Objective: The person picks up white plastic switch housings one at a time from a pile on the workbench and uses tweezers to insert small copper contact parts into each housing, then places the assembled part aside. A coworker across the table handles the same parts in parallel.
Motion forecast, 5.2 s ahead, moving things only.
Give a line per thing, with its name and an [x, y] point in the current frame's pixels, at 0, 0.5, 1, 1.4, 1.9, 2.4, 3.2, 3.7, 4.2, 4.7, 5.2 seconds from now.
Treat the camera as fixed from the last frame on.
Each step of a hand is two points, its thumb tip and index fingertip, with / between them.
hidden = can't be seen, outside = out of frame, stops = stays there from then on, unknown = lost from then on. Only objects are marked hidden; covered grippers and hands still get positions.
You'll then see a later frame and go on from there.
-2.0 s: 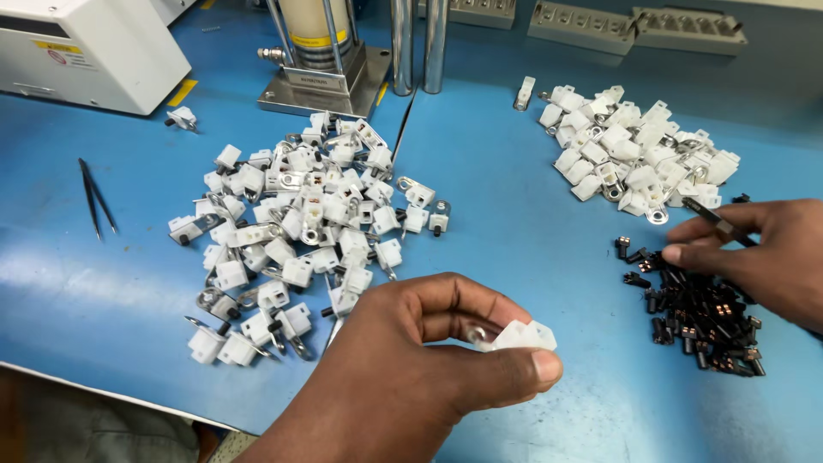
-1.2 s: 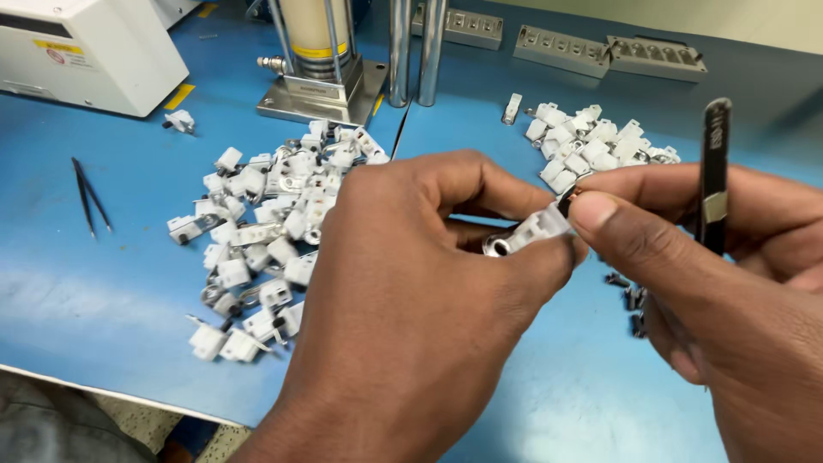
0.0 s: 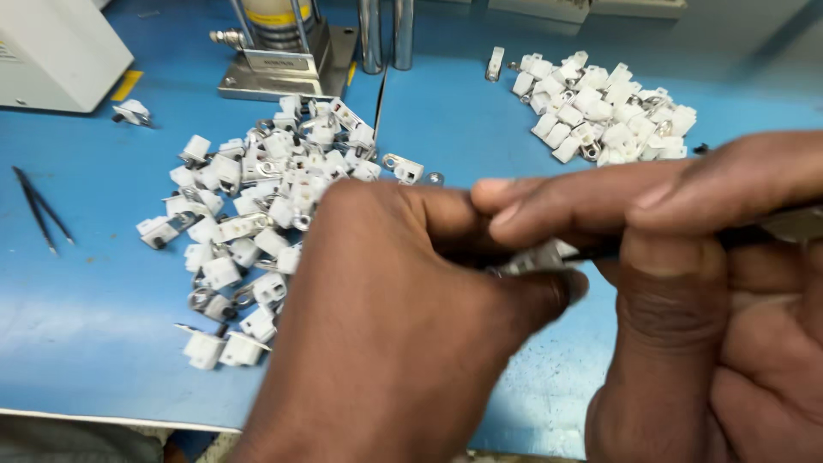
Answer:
black tweezers: [727, 238] [637, 192] [647, 209] [791, 209] [731, 171] [685, 168] [586, 163] [673, 187] [701, 127] [616, 216] [689, 165]
white switch housing with metal tab: hidden hidden [573, 157] [604, 182] [580, 192] [600, 212] [343, 206] hidden hidden hidden hidden
white switch housing with metal tab: hidden hidden hidden hidden [560, 147] [557, 169] [554, 186] [516, 292] [545, 215] [534, 244] [579, 251]
black and copper contact: hidden hidden hidden [620, 180] [582, 188] [604, 212] hidden hidden hidden hidden hidden
black and copper contact: hidden hidden hidden hidden hidden hidden hidden [619, 228] [583, 186] [563, 235] [612, 239]
left hand: [556, 301]/[539, 278] [430, 185]/[409, 169] [578, 167]/[558, 155] [624, 197]/[599, 200] [604, 206]/[571, 195] [620, 234]/[605, 198] [359, 217]/[348, 208] [538, 304]/[528, 309] [573, 226]/[570, 222] [568, 261]/[569, 244] [619, 273]/[610, 262]
right hand: [657, 130]/[538, 167] [592, 213]/[610, 207] [598, 248]/[603, 244] [649, 188]/[650, 169] [730, 68]/[697, 73] [810, 42]/[635, 114] [562, 203]/[583, 195] [628, 225]/[646, 227] [612, 163]/[602, 175] [596, 227]/[579, 223] [777, 36]/[698, 35]

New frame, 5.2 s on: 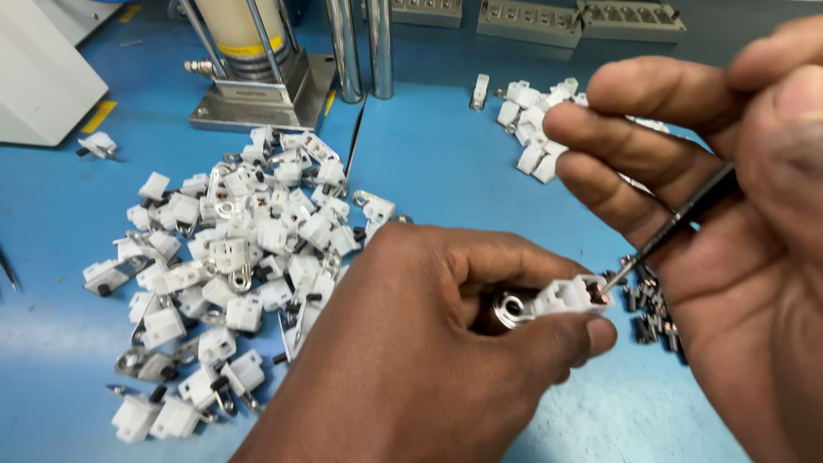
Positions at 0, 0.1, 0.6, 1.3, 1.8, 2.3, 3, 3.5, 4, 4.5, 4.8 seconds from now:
black tweezers: [682, 216] [640, 240] [574, 159] [700, 248] [801, 190] [770, 211] [742, 149] [644, 102] [594, 182] [659, 289] [736, 231]
white switch housing with metal tab: [561, 298] [568, 290] [322, 223] hidden hidden hidden hidden hidden hidden hidden hidden
white switch housing with metal tab: hidden hidden hidden [522, 312] [556, 246] [561, 230] [611, 255] [408, 246] hidden hidden hidden
white switch housing with metal tab: hidden hidden hidden hidden hidden hidden hidden hidden [501, 223] [528, 336] [552, 318]
black and copper contact: hidden hidden hidden [607, 282] [591, 211] [590, 198] [622, 247] hidden hidden hidden hidden
left hand: [602, 336]/[595, 316] [602, 324]/[600, 300] [341, 232]/[307, 249] [573, 323]/[544, 306] [592, 275]/[564, 263] [601, 250]/[585, 234] [664, 284]/[629, 292] [458, 259]/[445, 258] [495, 236]/[466, 212] [572, 374]/[553, 345] [582, 358]/[541, 339]
right hand: [788, 66]/[690, 61] outside/[610, 15] [572, 191]/[582, 164] [630, 291]/[642, 275] [629, 183]/[594, 198] [625, 205]/[605, 197] outside/[707, 78] [653, 109]/[616, 102] [520, 241]/[530, 223] [629, 318]/[639, 310] [613, 276]/[621, 268]

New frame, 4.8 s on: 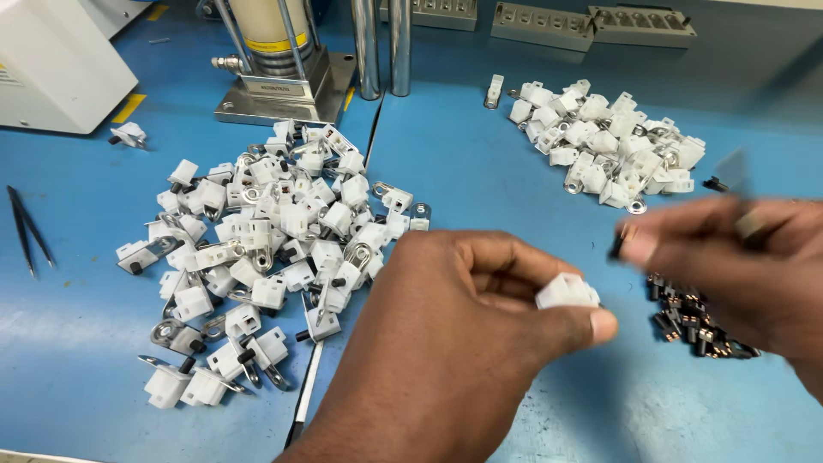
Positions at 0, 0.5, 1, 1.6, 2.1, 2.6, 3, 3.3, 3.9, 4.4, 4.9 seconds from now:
black tweezers: [746, 219] [714, 197] [693, 166] [523, 62] [593, 244] [708, 185] [692, 223] [700, 271] hidden hidden hidden
white switch housing with metal tab: [567, 293] [571, 239] [594, 259] [323, 212] hidden hidden hidden hidden hidden hidden hidden
white switch housing with metal tab: [494, 90] [494, 90] [494, 90] [494, 90] [488, 293] [549, 310] [534, 265] [553, 299] [633, 376] [585, 412] [605, 432]
black and copper contact: [619, 243] [610, 246] [597, 250] hidden hidden hidden hidden hidden hidden hidden hidden
black and copper contact: hidden hidden hidden hidden hidden hidden [571, 245] [598, 301] [738, 408] outside outside
left hand: [596, 328]/[556, 315] [603, 258]/[583, 255] [607, 309]/[573, 302] [335, 234]/[309, 215] [512, 252]/[498, 267] [582, 337]/[558, 319] [604, 289]/[587, 275] [606, 339]/[597, 324] outside/[712, 397] outside outside
right hand: [624, 262]/[632, 257] [632, 223]/[642, 231] [775, 52]/[675, 91] [517, 112]/[525, 81] [527, 280]/[531, 235] [600, 216]/[611, 203] [634, 257]/[619, 250] [682, 247]/[636, 236] outside outside outside

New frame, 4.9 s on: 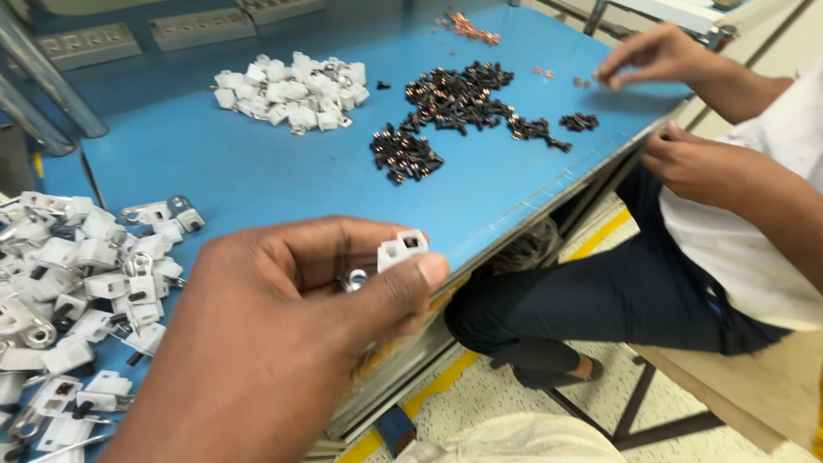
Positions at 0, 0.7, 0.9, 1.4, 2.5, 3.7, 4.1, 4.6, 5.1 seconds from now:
black tweezers: hidden hidden hidden [547, 57] [344, 77] hidden [395, 84] [351, 61] [306, 55]
white switch housing with metal tab: [393, 253] [407, 258] [406, 253] [397, 199] hidden hidden hidden hidden hidden
white switch housing with metal tab: hidden hidden hidden hidden [311, 131] [311, 144] [303, 138] [308, 129] [298, 111]
black and copper contact: [411, 240] [417, 249] [414, 243] [387, 186] hidden hidden hidden hidden hidden
black and copper contact: hidden hidden hidden hidden hidden [359, 93] [335, 146] [322, 132] hidden
left hand: [425, 275]/[401, 279] [435, 275]/[417, 280] [422, 281]/[406, 288] [395, 221]/[390, 239] [283, 147]/[255, 161] [338, 172]/[335, 182] [334, 142]/[333, 155] [338, 138]/[341, 153] [331, 126]/[326, 140]
right hand: [612, 119]/[601, 101] [609, 88]/[595, 87] [608, 96]/[580, 75] [551, 79]/[542, 76] [328, 155]/[336, 132] [366, 78]/[378, 102] [350, 135]/[362, 146] [361, 7]/[345, 3] outside

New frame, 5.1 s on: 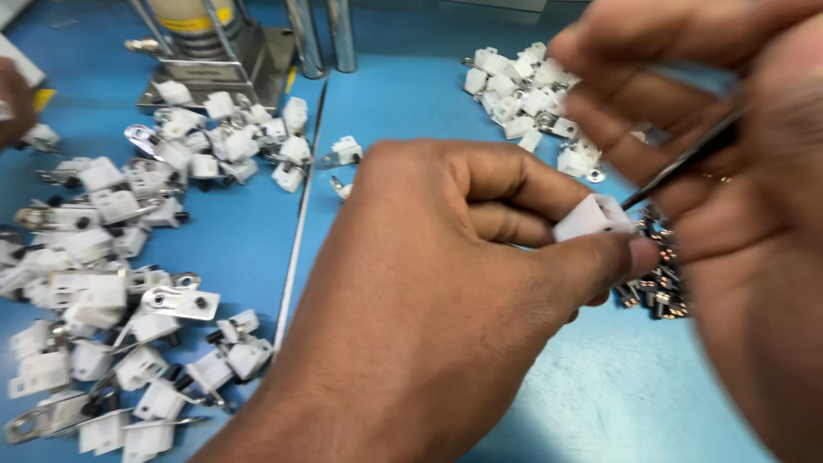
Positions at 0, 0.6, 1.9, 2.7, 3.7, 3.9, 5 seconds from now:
black tweezers: [688, 157] [680, 126] [577, 107] [692, 165] outside outside [702, 327]
white switch housing with metal tab: [594, 220] [581, 189] hidden [310, 234] stops
white switch housing with metal tab: [530, 139] hidden [528, 145] [518, 259] [567, 317] [544, 405] [239, 284]
black and copper contact: hidden hidden hidden [621, 196] [604, 299] [598, 376] hidden
left hand: [624, 259]/[588, 248] [629, 212]/[594, 220] [395, 226]/[371, 178] [561, 277]/[536, 267] [607, 367]/[587, 303] outside/[558, 356] [244, 294]/[272, 250]
right hand: outside outside/[619, 14] [515, 162]/[548, 158] [614, 204]/[628, 203] outside unknown

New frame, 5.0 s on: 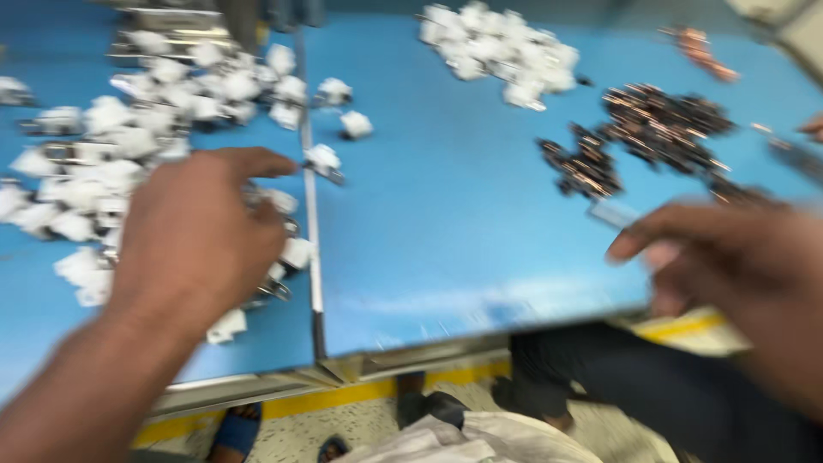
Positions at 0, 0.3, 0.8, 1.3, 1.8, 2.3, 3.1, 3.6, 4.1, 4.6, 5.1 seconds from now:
black tweezers: [617, 216] [582, 123] [579, 144] [588, 69] [523, 172] [619, 131] [518, 86] [621, 77] [561, 147] [588, 105] [594, 49]
white switch housing with metal tab: [471, 66] [471, 66] [455, 93] [486, 148] [485, 247] [513, 258] [361, 172] [361, 172] [361, 172] [361, 172] hidden
white switch housing with metal tab: hidden hidden hidden hidden hidden hidden [517, 103] [517, 103] [494, 170] [498, 169] [503, 178]
black and copper contact: hidden hidden hidden [518, 120] [504, 235] [516, 246] hidden hidden hidden hidden hidden
left hand: [274, 212]/[288, 177] [448, 124]/[436, 98] [467, 105]/[443, 86] [512, 147]/[499, 151] [493, 259]/[498, 234] [538, 286]/[506, 262] [389, 192]/[367, 164] [523, 156]/[516, 107] [512, 153]/[498, 152] [538, 150]/[528, 144] [526, 170]/[509, 166]
right hand: [677, 269]/[672, 255] [550, 156]/[570, 152] [524, 163]/[541, 149] [517, 129]/[521, 113] [504, 252]/[538, 238] [672, 58]/[636, 45] [519, 119]/[516, 93] [556, 128]/[551, 129] [533, 170]/[538, 163] [556, 144]/[558, 135] outside

